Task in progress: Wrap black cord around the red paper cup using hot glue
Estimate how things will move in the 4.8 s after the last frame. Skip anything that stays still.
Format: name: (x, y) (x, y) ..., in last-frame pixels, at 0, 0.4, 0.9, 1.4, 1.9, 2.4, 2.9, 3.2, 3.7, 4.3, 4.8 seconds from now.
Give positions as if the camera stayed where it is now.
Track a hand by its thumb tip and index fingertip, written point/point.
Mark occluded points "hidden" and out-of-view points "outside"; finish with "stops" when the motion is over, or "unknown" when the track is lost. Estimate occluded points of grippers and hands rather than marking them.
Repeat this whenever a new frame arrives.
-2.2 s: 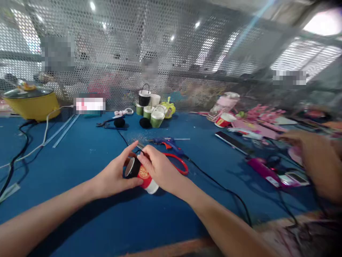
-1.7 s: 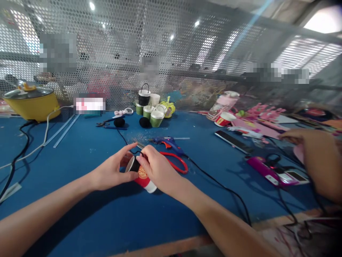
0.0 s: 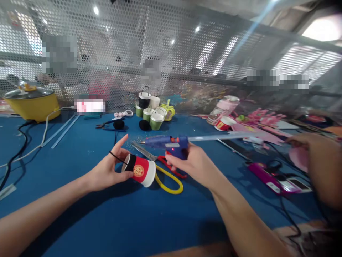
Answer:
blue hot glue gun: (170, 144) (169, 160) (164, 164) (165, 164) (168, 165) (169, 161) (168, 158) (169, 158) (169, 158) (165, 169) (169, 160)
right hand: (166, 154)/(167, 152) (164, 167)/(162, 173) (162, 168)/(159, 172) (162, 170)/(158, 173) (164, 171)/(160, 171) (165, 168)/(163, 171) (165, 165)/(161, 167) (165, 166)/(161, 167) (165, 164)/(160, 166) (162, 174)/(156, 174) (165, 167)/(162, 169)

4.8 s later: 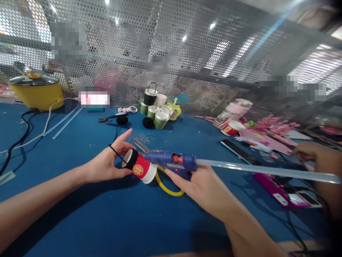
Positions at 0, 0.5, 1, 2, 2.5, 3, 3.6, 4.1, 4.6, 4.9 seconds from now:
red paper cup: (141, 167) (140, 166) (140, 169) (143, 174) (144, 177) (142, 176) (143, 175) (142, 176) (143, 177) (145, 178)
blue hot glue gun: (173, 161) (172, 147) (166, 141) (170, 146) stops
black cord: (117, 152) (117, 152) (118, 152) (135, 146) (134, 147) (132, 144) (131, 143) (130, 144) (130, 143) (136, 148)
left hand: (132, 171)/(131, 129) (132, 170)/(132, 129) (133, 171)/(133, 130) (135, 179)/(139, 136) (134, 180)/(142, 140) (138, 176)/(137, 140) (136, 176)/(140, 140) (137, 178)/(139, 141) (138, 176)/(136, 143) (139, 180)/(138, 159)
right hand: (168, 168)/(164, 170) (165, 155)/(173, 164) (166, 142)/(171, 149) (139, 149)/(148, 155) (140, 152)/(146, 160) (138, 155)/(144, 161) (140, 153)/(146, 161) (139, 154)/(145, 162) (139, 153)/(143, 160) (130, 137)/(134, 142)

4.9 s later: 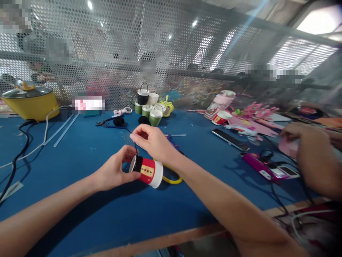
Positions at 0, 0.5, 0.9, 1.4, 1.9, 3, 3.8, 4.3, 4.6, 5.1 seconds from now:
red paper cup: (146, 171) (146, 171) (144, 167) (139, 159) stops
blue hot glue gun: (170, 139) (170, 139) (165, 135) (174, 139) (163, 154) (163, 154) (166, 151) (165, 153) (163, 159) (163, 158)
black cord: (135, 145) (122, 151) (121, 149) (118, 145) stops
left hand: (141, 173)/(138, 155) (139, 174)/(135, 136) (137, 169)/(132, 132) (133, 162)/(128, 127) (132, 159)/(125, 126) (132, 162)/(128, 126) (131, 164)/(130, 128) (132, 164)/(129, 127) stops
right hand: (129, 136)/(133, 140) (163, 135)/(164, 138) (169, 143)/(170, 138) (163, 151)/(160, 154) (159, 161)/(158, 167) (160, 162)/(159, 165) (162, 159)/(167, 168) (161, 161)/(161, 166) (160, 166)/(157, 166) (160, 165)/(158, 166)

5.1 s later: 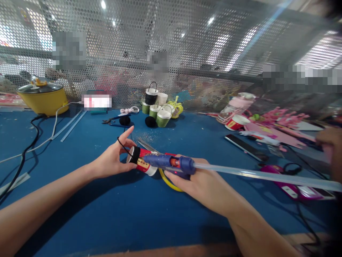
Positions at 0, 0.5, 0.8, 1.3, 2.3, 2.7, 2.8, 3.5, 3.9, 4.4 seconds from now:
red paper cup: (143, 161) (144, 162) (145, 163) (142, 160) (144, 161) (144, 163) (144, 163) (144, 163) (146, 166) (147, 169)
blue hot glue gun: (170, 163) (171, 153) (169, 152) (167, 165) (171, 144) (167, 134) (165, 136) (168, 138) (171, 141) (171, 141)
black cord: (122, 145) (122, 146) (122, 145) (121, 145) (122, 145) (122, 145) (123, 144) (139, 134) (139, 140) (139, 143)
left hand: (136, 165)/(133, 126) (137, 166)/(134, 127) (136, 167)/(135, 128) (137, 163)/(132, 125) (136, 165)/(135, 127) (136, 165)/(137, 128) (137, 166)/(137, 128) (138, 167)/(138, 130) (138, 169)/(140, 133) (137, 173)/(144, 136)
right hand: (166, 170)/(164, 171) (167, 163)/(174, 176) (165, 161)/(172, 173) (165, 171)/(161, 171) (164, 153)/(173, 161) (167, 138)/(172, 147) (166, 138)/(172, 147) (140, 146)/(144, 154) (142, 144)/(150, 151) (143, 146)/(148, 153)

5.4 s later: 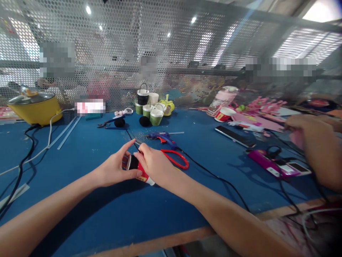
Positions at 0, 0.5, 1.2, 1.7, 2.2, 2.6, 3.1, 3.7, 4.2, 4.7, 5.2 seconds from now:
red paper cup: (140, 170) (141, 170) (142, 171) (142, 170) (143, 170) (143, 170) (143, 171) (150, 181) (152, 179) (147, 174) (141, 164)
black cord: (133, 141) (133, 139) (133, 140) (133, 141) (133, 141) (133, 142) (133, 142) (129, 152) (123, 156) (124, 157) (119, 150)
left hand: (141, 171)/(135, 140) (139, 174)/(136, 139) (139, 174)/(138, 139) (138, 168)/(136, 141) (139, 166)/(135, 141) (128, 145)/(127, 147) (139, 163)/(137, 154) (142, 178)/(146, 162) (143, 180)/(142, 140) (138, 173)/(137, 136) (134, 164)/(131, 133)
right hand: (135, 153)/(138, 156) (138, 150)/(144, 157) (137, 152)/(143, 158) (137, 153)/(143, 158) (138, 153)/(143, 158) (138, 152)/(144, 158) (137, 153)/(142, 158) (118, 139)/(121, 141) (149, 128)/(148, 133) (166, 139)/(166, 133) (160, 150)/(165, 156)

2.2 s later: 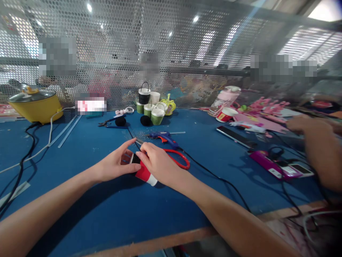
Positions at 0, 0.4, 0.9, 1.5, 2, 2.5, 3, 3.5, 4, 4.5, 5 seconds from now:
red paper cup: (144, 170) (143, 169) (144, 170) (150, 181) (153, 179) (148, 173) (142, 164) stops
blue hot glue gun: (164, 136) (164, 136) (164, 136) (164, 136) (164, 136) (161, 131) (166, 136) (161, 146) (161, 150) (162, 147) (163, 147)
black cord: (134, 141) (134, 141) (134, 141) (130, 151) (124, 155) (125, 156) (120, 149) (118, 146) (119, 147) (119, 147) (119, 150)
left hand: (140, 165)/(136, 140) (129, 144)/(127, 146) (140, 163)/(138, 153) (143, 177)/(147, 162) (144, 179)/(144, 139) (139, 173)/(138, 136) (135, 163)/(132, 132) (134, 159)/(128, 131) (134, 160)/(128, 131) (133, 162)/(130, 130) (133, 166)/(133, 132)
right hand: (139, 152)/(144, 158) (139, 151)/(145, 157) (138, 152)/(143, 157) (119, 138)/(122, 140) (150, 127)/(149, 132) (167, 139)/(167, 132) (162, 150)/(166, 155) (162, 156)/(167, 164) (163, 159)/(176, 168) (163, 158)/(171, 166) (163, 157)/(171, 167)

